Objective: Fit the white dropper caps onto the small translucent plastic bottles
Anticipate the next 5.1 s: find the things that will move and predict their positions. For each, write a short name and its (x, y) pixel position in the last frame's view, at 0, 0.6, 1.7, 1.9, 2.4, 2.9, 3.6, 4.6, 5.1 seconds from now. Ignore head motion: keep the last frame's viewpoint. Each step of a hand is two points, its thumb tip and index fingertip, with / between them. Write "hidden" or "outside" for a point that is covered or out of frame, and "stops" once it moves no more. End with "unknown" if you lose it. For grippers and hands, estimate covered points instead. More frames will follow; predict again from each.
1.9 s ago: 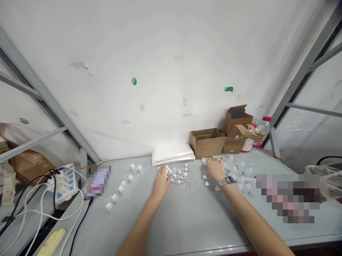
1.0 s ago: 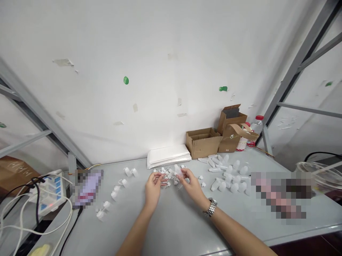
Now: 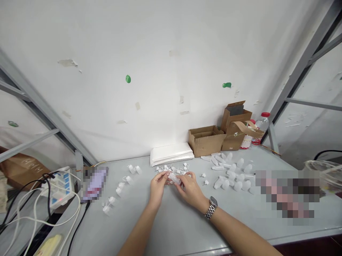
left hand: (168, 174)/(170, 172) (172, 175)/(172, 173) (171, 175)/(175, 174) (174, 177)/(178, 174) (171, 175)/(175, 173) (172, 174)/(176, 174) (170, 174)/(174, 172) stops
right hand: (176, 183)/(175, 179) (179, 180)/(178, 180) (179, 184)/(175, 184) (180, 183)/(177, 184) (174, 185)/(174, 186) (174, 183)/(174, 187) (173, 181)/(174, 181) (175, 180)/(176, 187) (175, 179)/(174, 187)

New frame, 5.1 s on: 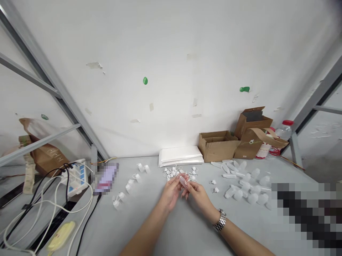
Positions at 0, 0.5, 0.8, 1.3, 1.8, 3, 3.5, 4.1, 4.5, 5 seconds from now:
left hand: (180, 175)/(184, 174) (181, 177)/(183, 174) (179, 175)/(182, 175) (183, 179)/(185, 175) (179, 175)/(184, 173) (183, 177)/(188, 179) (186, 181)/(189, 177) (180, 175)/(184, 173) (183, 178)/(187, 175) (180, 176)/(187, 176)

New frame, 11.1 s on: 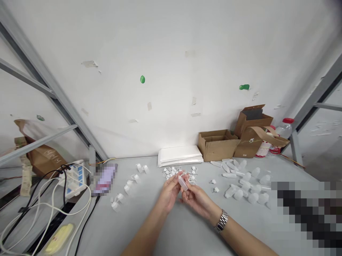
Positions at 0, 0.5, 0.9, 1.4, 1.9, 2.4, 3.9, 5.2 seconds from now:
small translucent plastic bottle: (183, 183) (186, 182) (183, 182) (191, 174) (186, 177) (184, 178) (184, 182) (185, 182)
white plastic cap tether ring: (180, 178) (182, 178) (179, 174) (189, 168) (181, 169) (180, 173) (179, 178) (180, 179)
white dropper cap: hidden hidden hidden hidden (172, 175) (176, 174) (176, 177) (178, 178)
left hand: (179, 175)/(183, 172) (182, 178)/(187, 178) (177, 173)/(185, 175) (173, 183)/(171, 182) (175, 176)/(173, 174) (178, 177)/(178, 171) (179, 176)/(181, 173) (179, 177)/(181, 174)
right hand: (186, 181)/(183, 192) (184, 184)/(183, 189) (188, 179)/(183, 191) (193, 175)/(190, 179) (186, 181)/(185, 178) (185, 182)/(185, 180) (185, 186)/(184, 182) (189, 178)/(185, 191)

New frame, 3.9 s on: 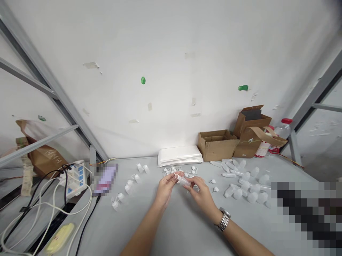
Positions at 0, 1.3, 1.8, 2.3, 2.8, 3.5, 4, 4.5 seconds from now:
small translucent plastic bottle: (184, 182) (185, 182) (184, 181) (184, 182) (182, 182) (177, 190) (181, 181) (181, 183)
white plastic cap tether ring: (179, 178) (180, 179) (183, 175) (180, 188) (178, 180) (177, 195) (178, 179) (179, 182)
white dropper cap: (176, 177) (179, 178) (178, 178) (177, 179) (176, 178) (172, 187) (177, 179) (177, 180)
left hand: (179, 176)/(181, 173) (179, 177)/(181, 174) (178, 176)/(180, 173) (179, 177)/(180, 175) (178, 176)/(180, 174) (176, 179)/(176, 178) (170, 173)/(171, 169) (168, 170)/(173, 169)
right hand: (185, 185)/(184, 182) (189, 178)/(185, 191) (188, 178)/(185, 189) (188, 178)/(185, 191) (187, 179)/(185, 192) (181, 189)/(181, 200) (186, 180)/(185, 191) (183, 182)/(185, 193)

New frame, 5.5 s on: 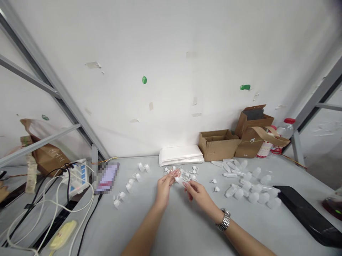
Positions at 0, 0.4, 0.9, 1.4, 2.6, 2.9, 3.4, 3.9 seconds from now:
small translucent plastic bottle: (182, 182) (181, 183) (181, 183) (180, 183) (109, 221) (110, 213) stops
white plastic cap tether ring: (179, 181) (178, 181) (178, 181) hidden (104, 223) (106, 217) (107, 210) (107, 210)
white dropper cap: (177, 180) (177, 180) (177, 181) (178, 181) (108, 219) (109, 211) (107, 213) (107, 213)
left hand: (173, 171)/(177, 171) (172, 172)/(176, 170) (173, 174)/(177, 173) (179, 178)/(181, 171) (111, 219)/(100, 211) (117, 210)/(102, 205) (162, 186)/(153, 170) (176, 176)/(176, 173)
right hand: (184, 182)/(186, 193) (184, 183)/(187, 193) (183, 184)/(186, 195) (184, 183)/(186, 193) (178, 195)/(174, 188) (179, 194)/(175, 187) (182, 190)/(177, 184) (219, 163)/(219, 165)

